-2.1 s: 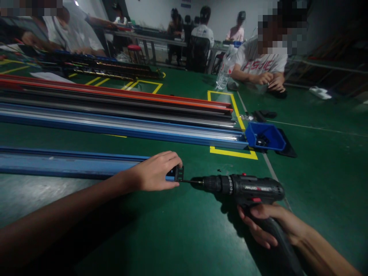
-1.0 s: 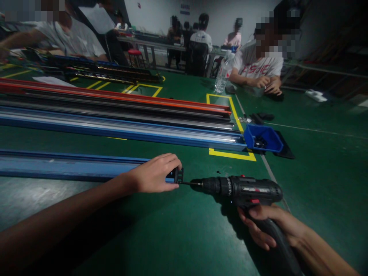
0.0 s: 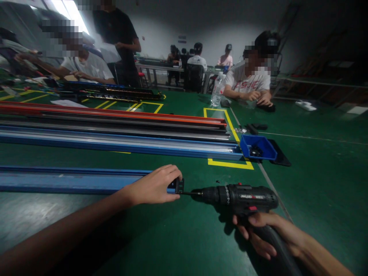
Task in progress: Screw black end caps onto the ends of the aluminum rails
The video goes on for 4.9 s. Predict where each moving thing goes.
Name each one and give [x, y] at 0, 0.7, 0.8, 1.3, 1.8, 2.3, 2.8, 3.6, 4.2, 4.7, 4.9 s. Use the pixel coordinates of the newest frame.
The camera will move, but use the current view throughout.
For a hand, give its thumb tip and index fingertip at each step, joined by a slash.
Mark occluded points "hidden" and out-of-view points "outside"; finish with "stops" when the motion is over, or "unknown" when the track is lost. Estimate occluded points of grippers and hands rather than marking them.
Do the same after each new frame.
right hand: [249, 218]/[237, 224] [249, 219]/[244, 227] stops

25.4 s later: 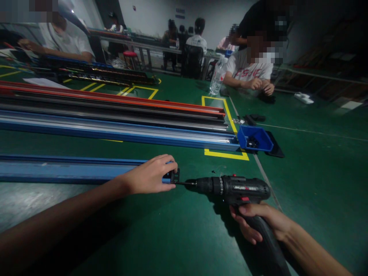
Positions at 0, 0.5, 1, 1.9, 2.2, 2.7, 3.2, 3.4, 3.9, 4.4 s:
black cordless drill: [241, 193] [241, 192] [241, 194] [242, 195] [260, 188] [276, 180] [272, 183] [267, 184] [257, 187] [255, 188]
small black screw: [213, 172] [213, 172] [213, 172] [213, 172] hidden hidden hidden hidden [184, 148] [185, 158]
left hand: [174, 185]/[175, 176] [174, 185]/[174, 177] [173, 185]/[175, 176] [174, 187]/[176, 176] [175, 190]/[179, 175] [215, 172]/[218, 171] [216, 186]/[216, 187] [214, 199]/[216, 196] [183, 149]/[184, 149] [186, 152]/[184, 151]
right hand: [242, 211]/[234, 215] [241, 210]/[234, 215] [241, 211]/[232, 219] [243, 214]/[232, 219] [258, 206]/[242, 202] [273, 192]/[259, 184] [268, 199]/[253, 190] [264, 200]/[249, 192] [257, 205]/[241, 198] [256, 208]/[238, 204]

